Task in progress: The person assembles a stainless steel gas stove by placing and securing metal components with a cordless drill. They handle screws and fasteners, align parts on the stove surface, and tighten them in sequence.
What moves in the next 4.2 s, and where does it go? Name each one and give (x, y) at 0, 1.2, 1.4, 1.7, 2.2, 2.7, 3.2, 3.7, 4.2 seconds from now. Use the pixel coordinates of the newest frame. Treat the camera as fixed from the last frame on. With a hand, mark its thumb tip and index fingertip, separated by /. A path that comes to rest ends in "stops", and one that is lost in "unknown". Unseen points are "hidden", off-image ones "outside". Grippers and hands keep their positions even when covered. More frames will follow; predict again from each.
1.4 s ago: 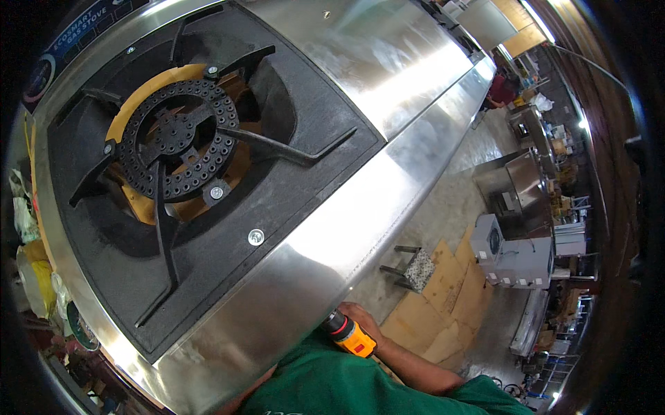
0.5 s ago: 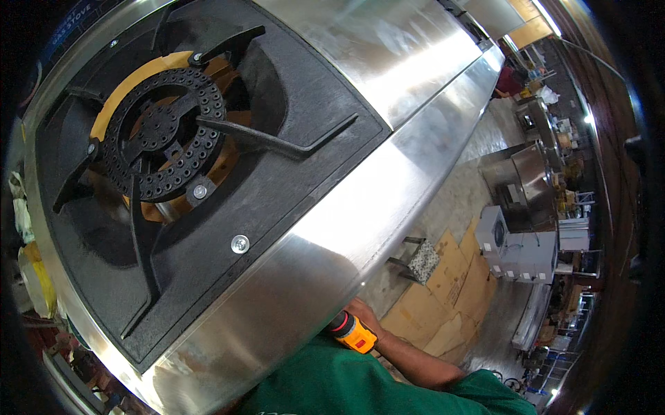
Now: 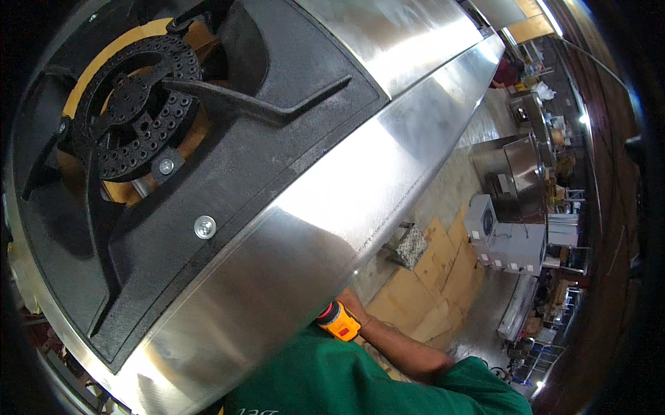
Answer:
left hand: (267, 293)/(274, 287) (260, 280)/(272, 275) (264, 285)/(270, 278) (265, 281)/(278, 271) (269, 280)/(281, 275) (274, 278)/(282, 281) (273, 281)/(280, 284) (267, 280)/(271, 281) (269, 279)/(271, 279)
right hand: (320, 310)/(315, 286) (322, 313)/(316, 292) (321, 318)/(316, 298) (321, 318)/(319, 296) (322, 312)/(316, 295) (321, 311)/(321, 294) (324, 312)/(320, 293) (322, 317)/(318, 299) (321, 322)/(318, 304)

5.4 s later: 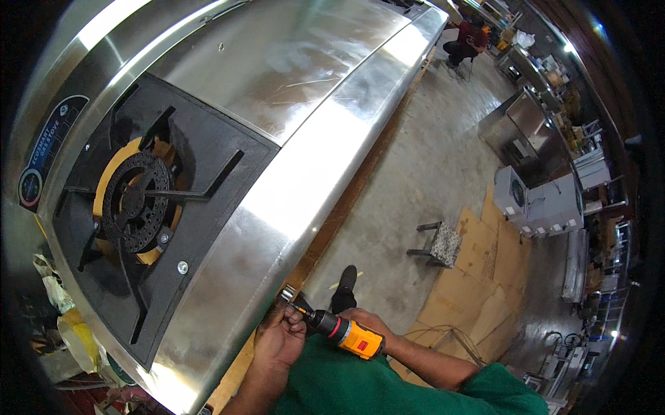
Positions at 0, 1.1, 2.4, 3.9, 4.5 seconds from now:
orange cordless drill: (355, 337) (331, 337) (321, 339) (347, 331) (349, 330)
left hand: (274, 298)/(282, 302) (245, 293)/(270, 290) (224, 284)/(259, 288) (266, 296)/(282, 294) (266, 297)/(282, 290)
right hand: (342, 340)/(337, 321) (333, 350)/(322, 329) (328, 353)/(322, 326) (345, 326)/(333, 314) (346, 330)/(333, 314)

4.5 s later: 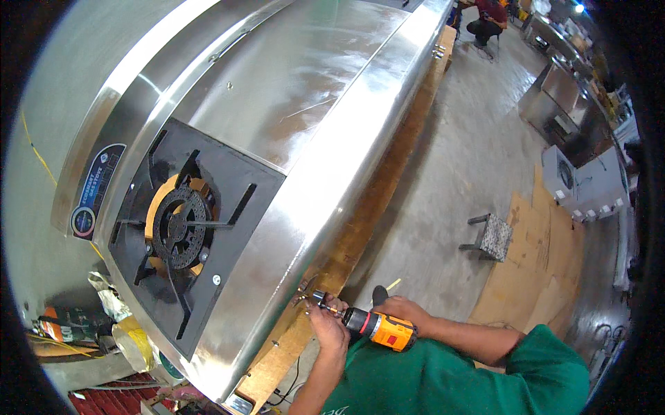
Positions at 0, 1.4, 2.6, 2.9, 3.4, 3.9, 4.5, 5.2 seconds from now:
orange cordless drill: (386, 330) (383, 328) (379, 324) (372, 324) (366, 327) (366, 325) (379, 310) (251, 371)
left hand: (306, 300)/(322, 294) (305, 292)/(319, 293) (301, 290)/(316, 288) (295, 288)/(314, 291) (292, 287)/(314, 292) (295, 289)/(311, 283) (299, 286)/(322, 283) (273, 378)/(267, 370)
right hand: (382, 330)/(370, 314) (380, 326)/(370, 312) (377, 326)/(366, 312) (372, 324)/(362, 310) (372, 320)/(362, 310) (370, 319)/(362, 309) (381, 308)/(371, 294) (274, 372)/(256, 355)

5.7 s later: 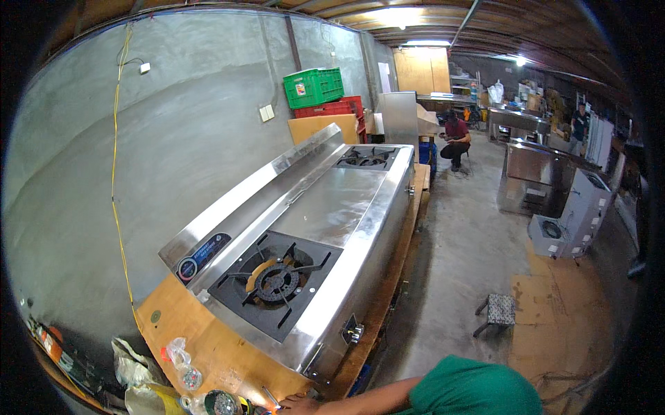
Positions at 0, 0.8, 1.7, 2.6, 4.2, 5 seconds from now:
orange cordless drill: (264, 411) hidden hidden hidden outside outside
slim screwdriver: (296, 196) (296, 196) (296, 196) (297, 197) hidden outside
left hand: outside (282, 299)/(273, 291) (287, 258)/(282, 256) (288, 208)/(280, 205) outside outside
right hand: outside/(279, 412) (326, 250)/(321, 242) (290, 228)/(289, 229) (302, 227)/(303, 229) (198, 395)/(197, 393) (198, 386)/(195, 390)

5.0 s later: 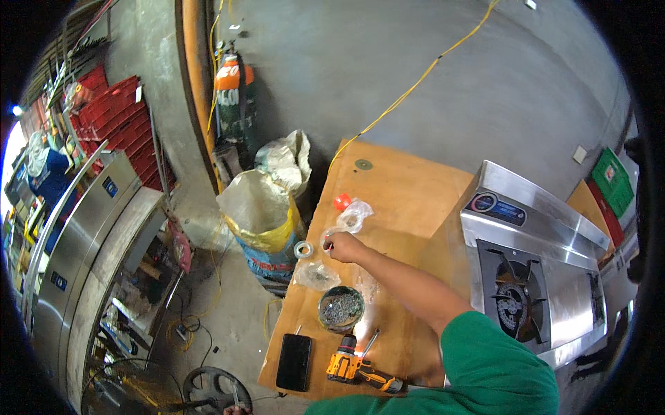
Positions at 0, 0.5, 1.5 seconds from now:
slim screwdriver: (236, 395) (234, 401) (297, 318)
left hand: (236, 404)/(237, 404) (237, 412)/(233, 410) (299, 358)/(273, 334)
right hand: (334, 254)/(326, 250) (347, 224)/(345, 218) (478, 296)/(479, 269)

